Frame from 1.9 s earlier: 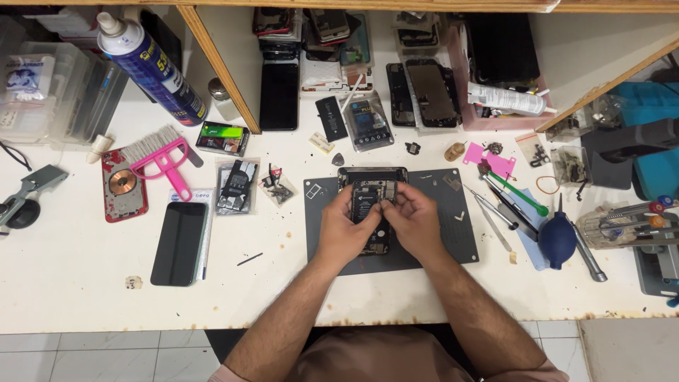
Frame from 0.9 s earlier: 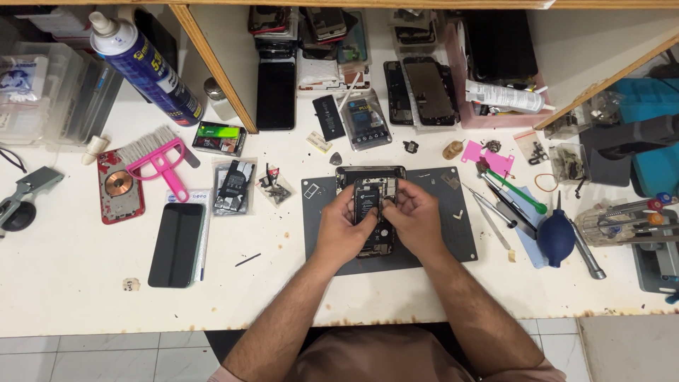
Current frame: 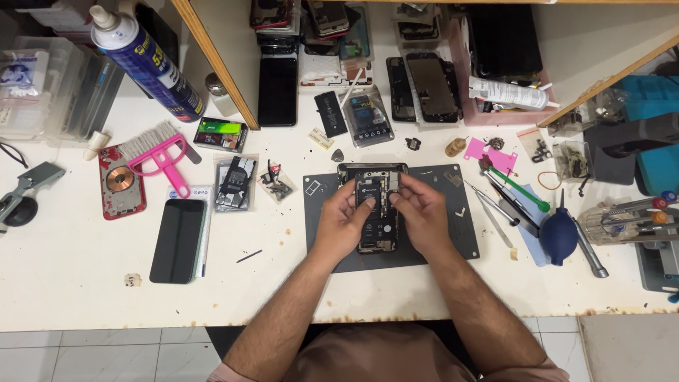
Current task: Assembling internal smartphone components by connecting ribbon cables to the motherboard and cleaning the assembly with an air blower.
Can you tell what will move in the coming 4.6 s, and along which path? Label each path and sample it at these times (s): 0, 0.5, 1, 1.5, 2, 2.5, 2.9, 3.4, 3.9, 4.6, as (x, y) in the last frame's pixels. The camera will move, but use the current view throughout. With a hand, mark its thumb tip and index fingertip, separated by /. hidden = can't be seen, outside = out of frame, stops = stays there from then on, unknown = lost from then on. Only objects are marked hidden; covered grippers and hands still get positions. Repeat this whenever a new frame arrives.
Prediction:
opened smartphone body with exposed battery: (377, 212) (360, 192) (401, 196) (383, 230) (375, 231) (377, 229) stops
left hand: (371, 199)/(373, 171) (354, 187)/(343, 162) (344, 201)/(320, 163) (360, 250)/(349, 193) (355, 255)/(354, 203) (353, 253)/(350, 203) (359, 251)/(354, 205) (320, 230)/(387, 209) (212, 221)/(280, 177) (343, 234)/(336, 221)
right hand: (392, 197)/(394, 174) (370, 214)/(377, 178) (396, 239)/(415, 181) (404, 258)/(389, 208) (397, 255)/(381, 209) (394, 251)/(392, 209) (395, 248)/(391, 209) (462, 264)/(387, 261) (565, 215)/(484, 177) (406, 245)/(407, 221)

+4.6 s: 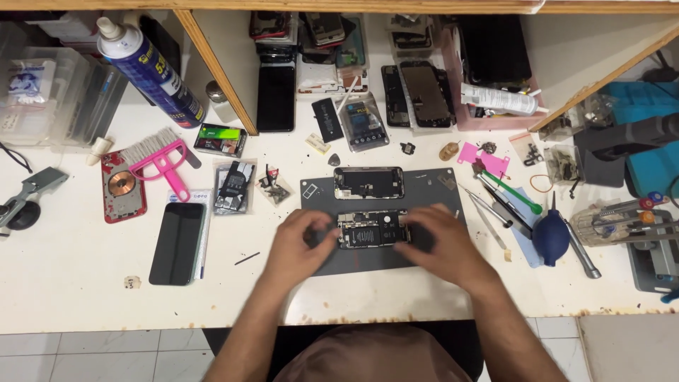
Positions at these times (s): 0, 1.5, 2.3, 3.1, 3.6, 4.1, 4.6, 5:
opened smartphone body with exposed battery: (373, 229) (377, 204) (378, 206) (357, 217) (350, 217) (352, 217) (353, 196) (355, 198)
blue rubber air blower: (551, 237) (551, 237) (551, 237) (553, 234) (526, 210) (546, 233) (569, 224) (488, 218)
left hand: (336, 235)/(330, 223) (354, 192)/(380, 186) (352, 192)/(388, 180) (335, 205)/(369, 197) (329, 203)/(366, 202) (330, 204)/(367, 204) (331, 185)/(368, 178) (330, 186)/(369, 185)
right hand: (399, 246)/(400, 222) (394, 262)/(411, 200) (396, 251)/(399, 247) (537, 230)/(558, 227) (502, 208)/(519, 198) (515, 236)/(545, 232) (551, 228)/(577, 213) (500, 229)/(490, 196)

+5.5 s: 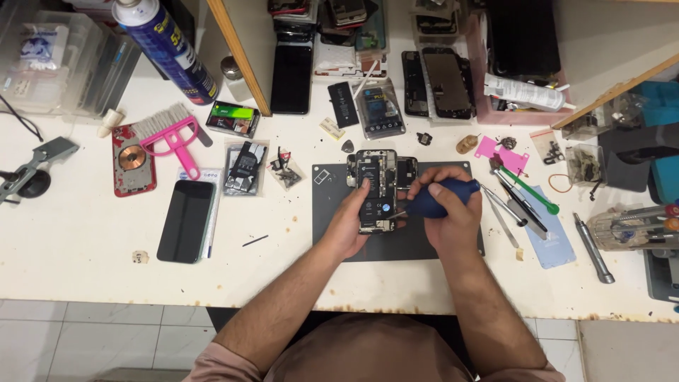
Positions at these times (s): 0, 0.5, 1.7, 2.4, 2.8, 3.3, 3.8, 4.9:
blue rubber air blower: (440, 198) (430, 207) (432, 207) (429, 213) (434, 214) (430, 213) (431, 214) (437, 222)
left hand: (369, 179)/(389, 183) (369, 180)/(383, 183) (397, 228)/(395, 199) (392, 228)/(394, 201) (389, 225)/(390, 201) (390, 224)/(390, 198) (387, 219)/(388, 195) (389, 224)/(392, 201)
right hand: (430, 187)/(437, 180) (414, 201)/(424, 199) (418, 198)/(427, 198) (415, 203)/(425, 207) (419, 203)/(431, 209) (413, 204)/(423, 206) (410, 205)/(421, 211) (409, 210)/(420, 216)

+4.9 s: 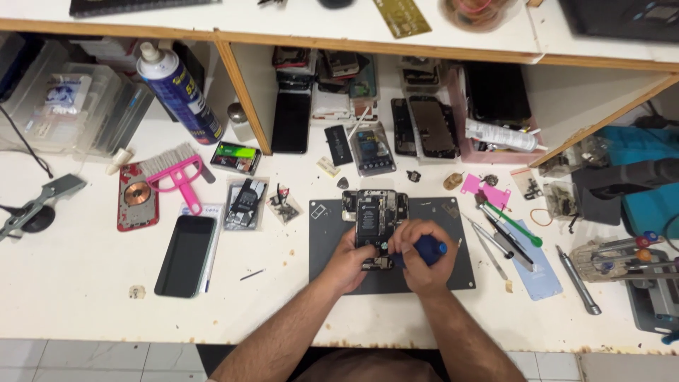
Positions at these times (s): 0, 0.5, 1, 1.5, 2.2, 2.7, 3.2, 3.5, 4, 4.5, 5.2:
blue rubber air blower: (423, 250) (420, 252) (425, 255) (423, 255) (425, 254) (423, 253) (421, 249) (432, 243) (459, 211) (461, 211) (444, 188)
left hand: (382, 255)/(384, 233) (379, 254)/(379, 236) (378, 255)/(379, 237) (377, 254)/(377, 237) (377, 253)/(378, 235) (377, 255)/(381, 237) (378, 254)/(379, 237) (387, 258)/(389, 231) (376, 227)/(387, 227) stops
right hand: (399, 241)/(409, 246) (401, 243)/(403, 240) (399, 241)/(411, 256) (400, 244)/(407, 250) (403, 241)/(412, 250) (405, 241)/(410, 245) (405, 238)/(409, 238) (425, 228)/(429, 230) (461, 208)/(457, 190) (464, 200)/(460, 202) (426, 178)/(436, 171)

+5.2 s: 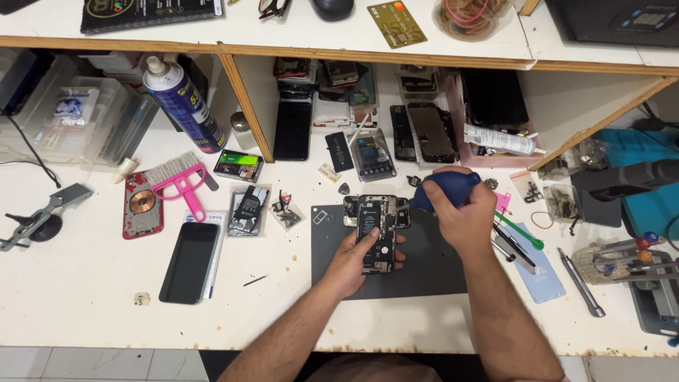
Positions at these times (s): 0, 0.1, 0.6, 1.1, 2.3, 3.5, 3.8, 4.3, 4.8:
blue rubber air blower: (445, 191) (441, 189) (410, 179) (423, 176) (423, 190) (423, 197) (412, 202) (411, 208) (418, 206)
left hand: (379, 229)/(389, 232) (378, 228)/(389, 231) (376, 227)/(389, 230) (352, 217)/(390, 227) (353, 215)/(391, 227) (351, 214)/(389, 226) (353, 214)/(389, 227) stops
right hand: (427, 182)/(437, 175) (428, 173)/(438, 181) (390, 170)/(404, 170) (394, 170)/(412, 160) (398, 182)/(417, 185) (401, 184)/(419, 194) (389, 193)/(407, 196) (388, 196)/(407, 201) (391, 194)/(411, 193)

